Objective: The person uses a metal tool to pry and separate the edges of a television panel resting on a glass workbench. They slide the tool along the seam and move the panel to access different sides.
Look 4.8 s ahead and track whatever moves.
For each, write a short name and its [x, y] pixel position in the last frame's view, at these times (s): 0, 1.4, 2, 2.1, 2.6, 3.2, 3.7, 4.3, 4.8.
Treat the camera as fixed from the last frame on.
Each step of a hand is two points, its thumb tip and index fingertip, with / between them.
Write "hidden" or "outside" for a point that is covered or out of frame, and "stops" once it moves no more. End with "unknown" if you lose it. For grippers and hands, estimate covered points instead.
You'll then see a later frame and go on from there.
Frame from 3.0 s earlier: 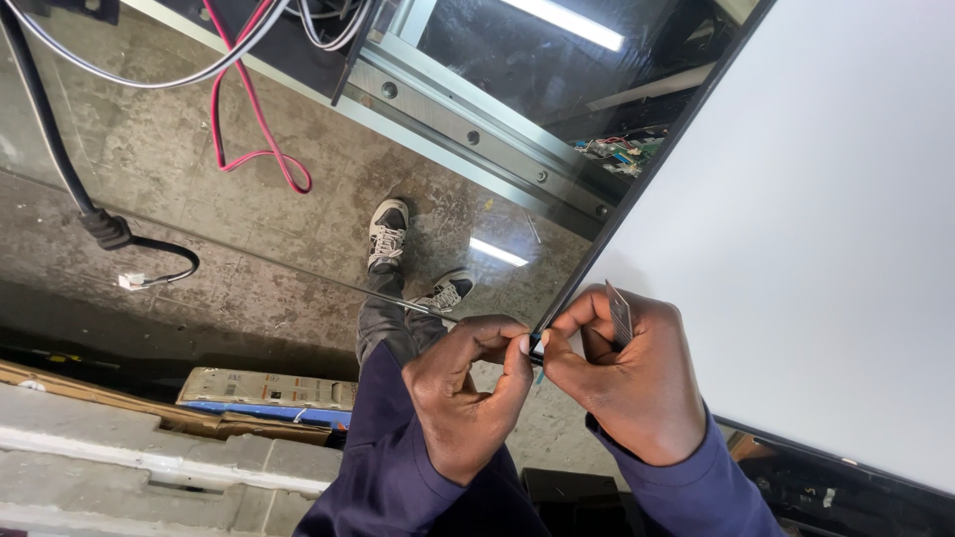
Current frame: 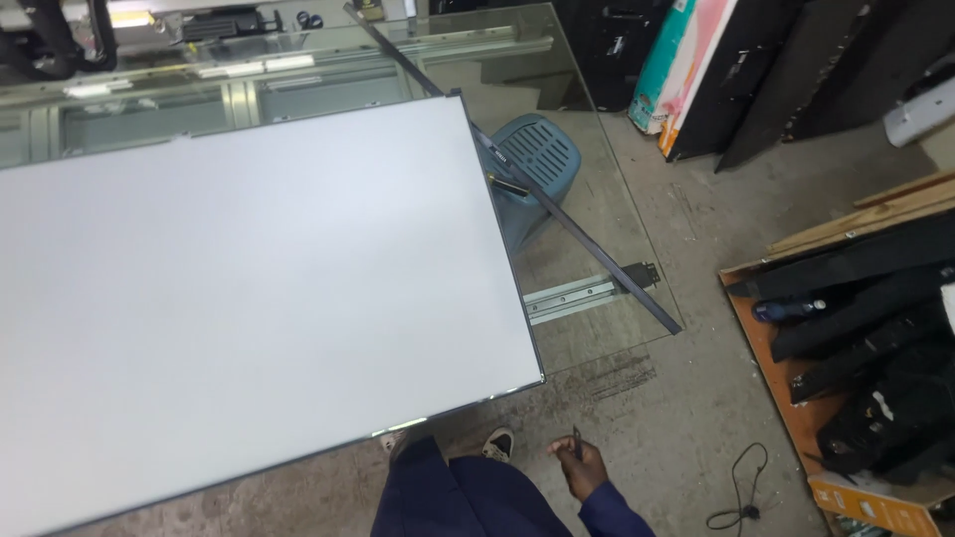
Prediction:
flat metal blade: [577, 443] [536, 351] [542, 350] [539, 349] stops
left hand: [460, 530]/[461, 536] [525, 384]/[531, 390] [502, 378]/[504, 381] [501, 378]/[504, 381] [501, 376]/[502, 377] stops
right hand: [556, 442]/[549, 449] [532, 351]/[520, 355] [530, 360]/[529, 359] stops

